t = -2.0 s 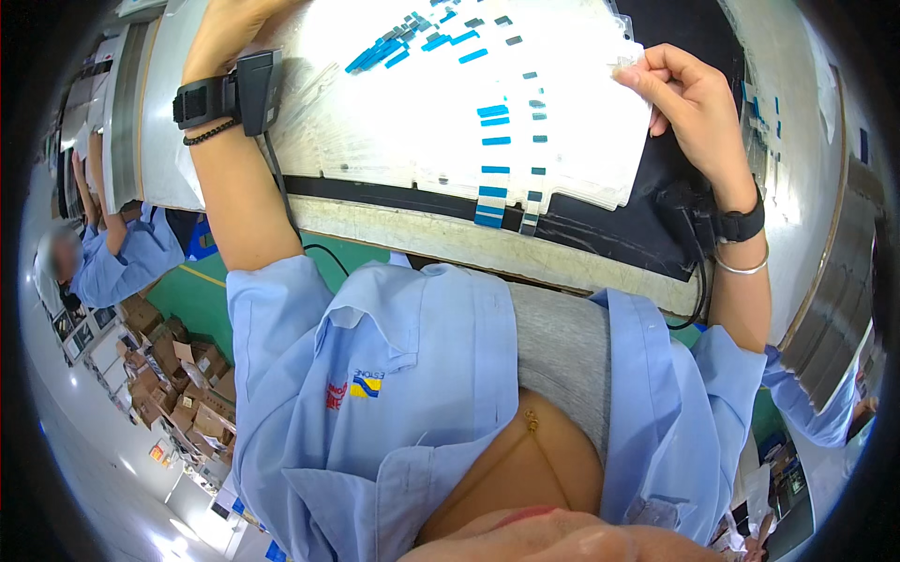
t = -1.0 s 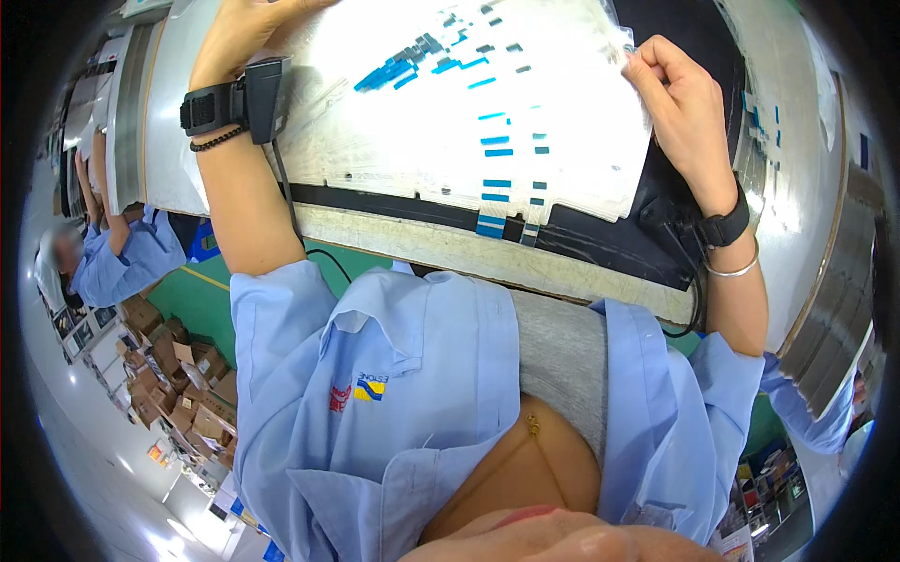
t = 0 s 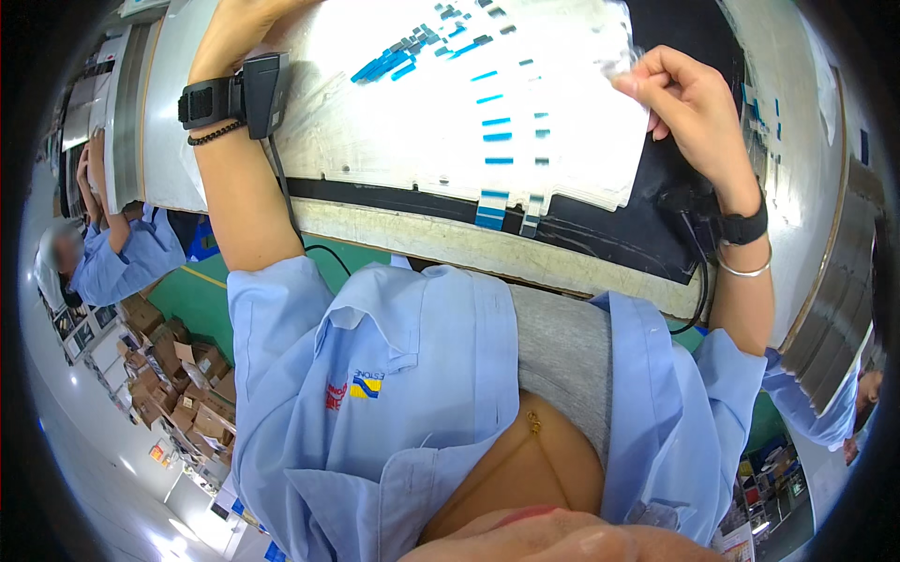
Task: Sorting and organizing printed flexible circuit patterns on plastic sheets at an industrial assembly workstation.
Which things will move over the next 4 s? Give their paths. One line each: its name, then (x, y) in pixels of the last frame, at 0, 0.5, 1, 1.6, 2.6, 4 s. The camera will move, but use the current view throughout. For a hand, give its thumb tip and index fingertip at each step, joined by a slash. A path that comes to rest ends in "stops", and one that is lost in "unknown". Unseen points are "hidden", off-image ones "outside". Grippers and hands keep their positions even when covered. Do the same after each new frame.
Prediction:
stack of translucent flexible circuit sheets with blue tabs: (450, 93) (448, 92) (450, 93) (457, 100) (456, 99) (473, 79)
left hand: outside outside outside (376, 19)/outside (413, 18)/outside (356, 7)/outside
right hand: (623, 89)/(633, 87) (621, 86)/(631, 83) (620, 83)/(629, 83) (620, 80)/(624, 76) (659, 72)/(633, 43) (832, 247)/(859, 256)

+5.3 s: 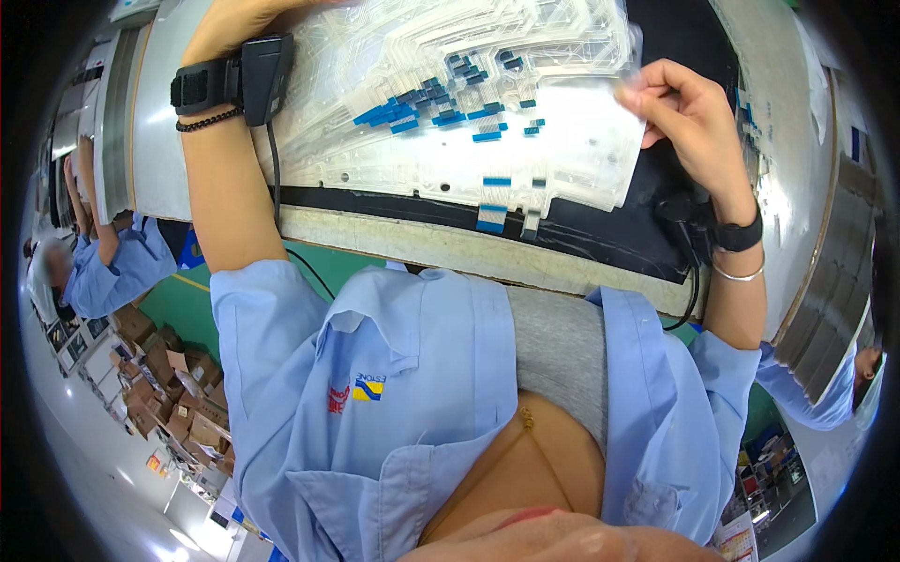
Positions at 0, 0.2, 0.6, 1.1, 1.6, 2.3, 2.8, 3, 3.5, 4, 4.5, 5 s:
right hand: (626, 99)/(623, 90) (632, 92)/(628, 83) (629, 89)/(628, 88) (626, 126)/(624, 70) (620, 107)/(618, 70) (624, 95)/(624, 87) (622, 79)/(622, 72) (634, 90)/(631, 83) (623, 83)/(624, 87) (616, 57)/(633, 69) (620, 93)/(630, 91) (623, 89)/(628, 83)

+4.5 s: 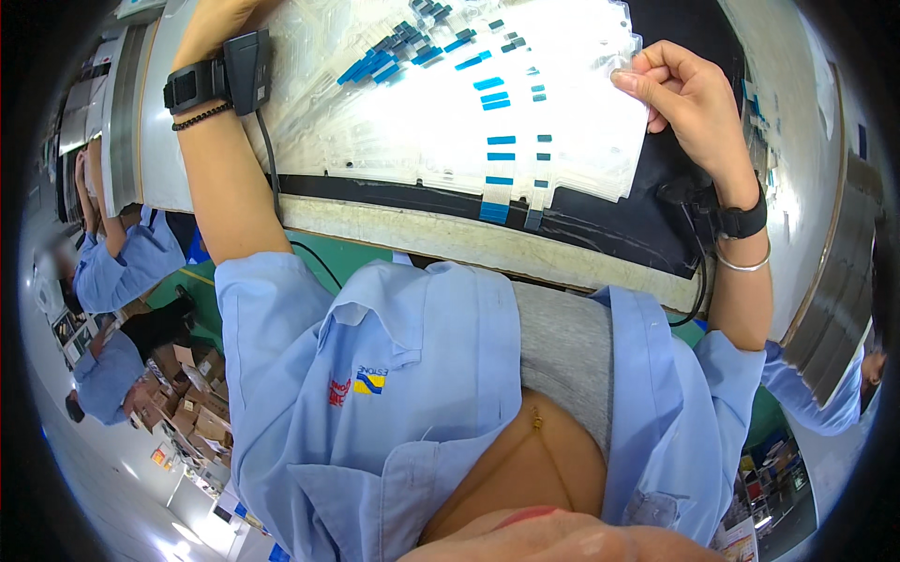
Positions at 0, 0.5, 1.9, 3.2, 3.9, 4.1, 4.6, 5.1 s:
stack of translucent flexible circuit sheets with blue tabs: (447, 87) (446, 86) (449, 89) (451, 87) (446, 88) (443, 89) (430, 91) (429, 93)
left hand: outside outside outside outside outside outside (553, 156)/(605, 132) (576, 162)/(630, 114)
right hand: (620, 81)/(631, 79) (624, 77)/(630, 72) (633, 86)/(639, 90) (621, 72)/(631, 77) (639, 73)/(633, 48) (648, 76)/(634, 45) (644, 82)/(622, 58) (675, 76)/(643, 59)

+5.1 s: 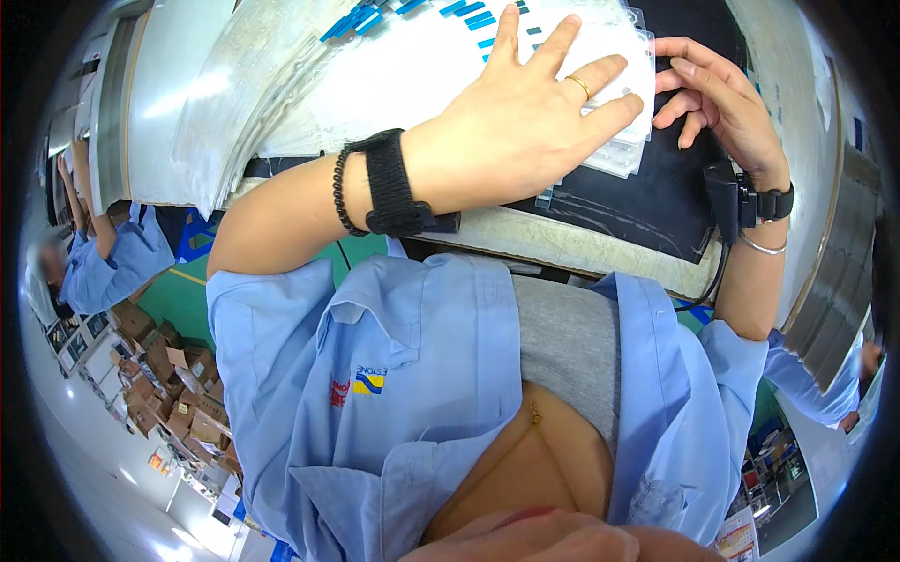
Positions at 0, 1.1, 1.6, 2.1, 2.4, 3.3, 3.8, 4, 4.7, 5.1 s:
stack of translucent flexible circuit sheets with blue tabs: (429, 73) (470, 36) (443, 67) (444, 62) (444, 63) (451, 71) (430, 68) (414, 58) (446, 66) (430, 53)
left hand: (584, 144)/(639, 96) (468, 42)/(607, 1) (453, 58)/(591, 21) (500, 67)/(610, 48) (530, 65)/(607, 36) (538, 53)/(597, 25) (526, 71)/(593, 21) (511, 213)/(584, 139) (469, 178)/(536, 107) (450, 148)/(523, 88)
right hand: (682, 62)/(648, 45) (840, 206)/(860, 199) (655, 97)/(643, 56) (660, 79)/(642, 47) (653, 85)/(642, 65) (653, 70)/(646, 66) (661, 50)/(659, 70) (676, 63)/(656, 65) (659, 95)/(643, 54) (675, 65)/(665, 66)

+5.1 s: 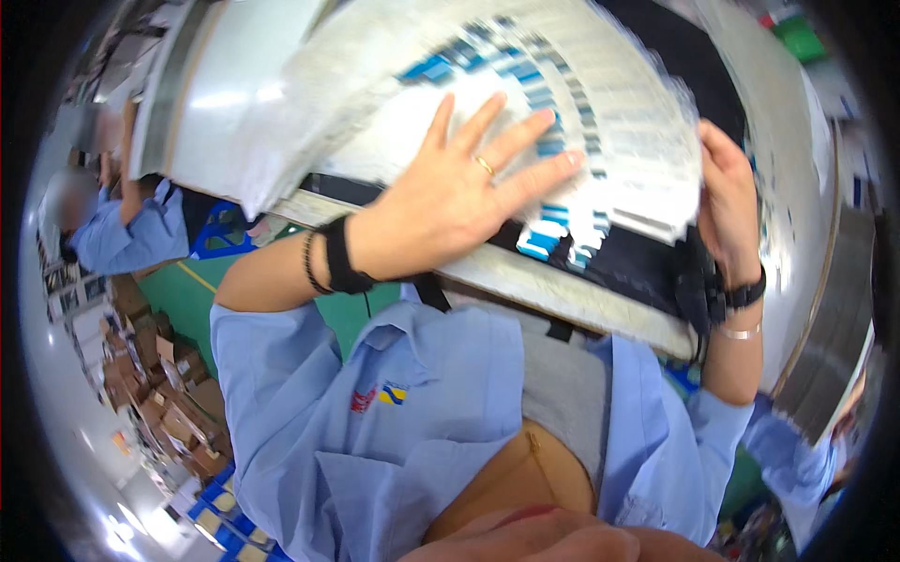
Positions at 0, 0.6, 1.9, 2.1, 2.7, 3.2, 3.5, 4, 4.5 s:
stack of translucent flexible circuit sheets with blue tabs: (485, 112) outside (439, 52) (451, 44) (482, 40) (469, 47) (461, 45) (483, 53) (496, 145)
left hand: (488, 198)/(558, 154) (318, 9)/outside (527, 87)/outside (432, 70)/outside (273, 25)/(301, 10) (268, 32)/(273, 2) (438, 61)/outside (618, 79)/(539, 15) (544, 78)/(509, 100)
right hand: (683, 143)/(675, 144) (682, 144)/(675, 146) (624, 92)/outside (619, 106)/(625, 30) (661, 65)/outside (636, 106)/(649, 52) (636, 103)/(648, 54) (634, 85)/(647, 58) (731, 244)/(735, 206)

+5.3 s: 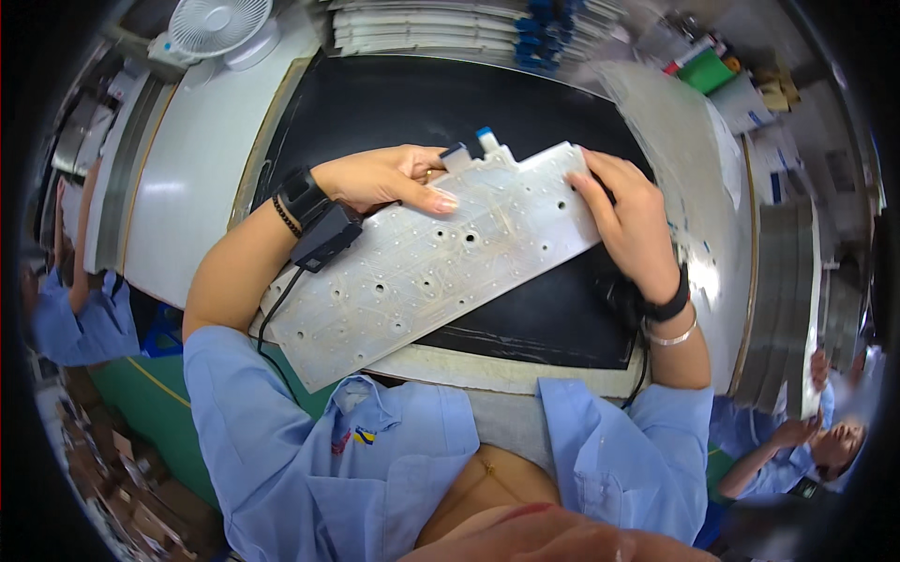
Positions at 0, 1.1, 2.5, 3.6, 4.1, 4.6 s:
stack of translucent flexible circuit sheets with blue tabs: (429, 263) (438, 270) (432, 277) (432, 286) (435, 289) (439, 290)
right hand: (583, 179)/(587, 155) (588, 177)/(587, 185) (588, 185)/(591, 195) (587, 196)/(584, 197) (593, 197)/(593, 203) (587, 204)/(589, 202)

